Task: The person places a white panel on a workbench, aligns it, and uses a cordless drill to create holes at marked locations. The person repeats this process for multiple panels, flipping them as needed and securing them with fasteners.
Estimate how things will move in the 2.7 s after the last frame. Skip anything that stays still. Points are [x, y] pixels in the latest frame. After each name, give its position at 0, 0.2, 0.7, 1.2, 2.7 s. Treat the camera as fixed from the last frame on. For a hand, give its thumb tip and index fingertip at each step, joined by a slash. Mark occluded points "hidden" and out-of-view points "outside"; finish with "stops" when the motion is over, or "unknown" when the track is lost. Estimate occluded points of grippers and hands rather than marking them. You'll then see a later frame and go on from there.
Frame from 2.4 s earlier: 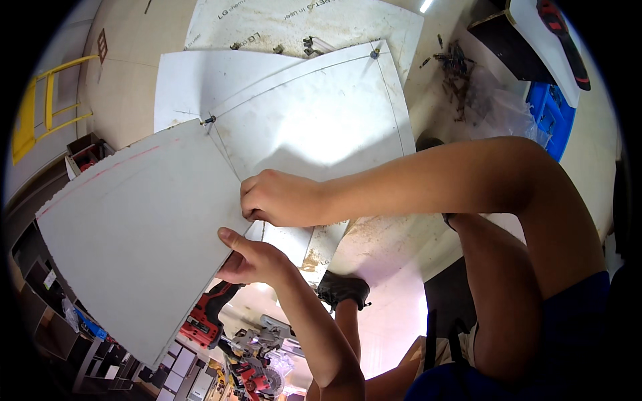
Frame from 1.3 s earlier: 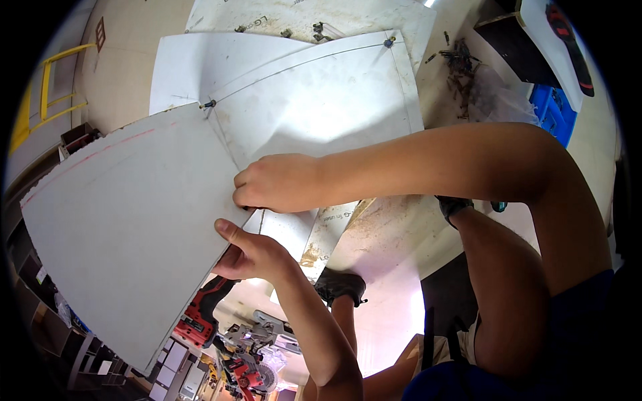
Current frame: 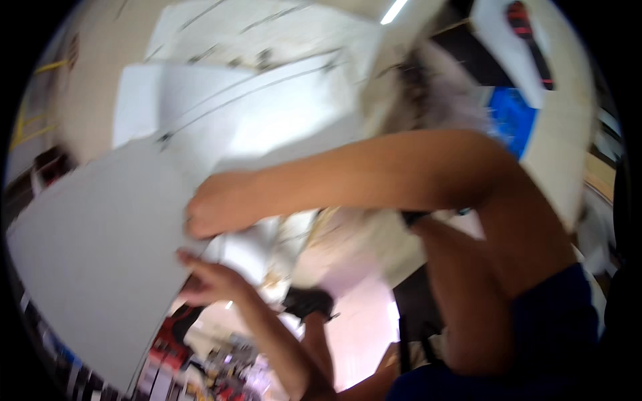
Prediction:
white panel with red line: [103, 253] [111, 235] [118, 243] [114, 242] [155, 149]
left hand: [178, 252]/[160, 263] [178, 246]/[163, 257] [178, 248]/[165, 256] [175, 246]/[160, 254] [225, 209]/[196, 202]
right hand: [216, 229]/[215, 223] [222, 230]/[220, 221] [474, 138]/[468, 129] [452, 140]/[448, 119] [437, 192]/[426, 181]

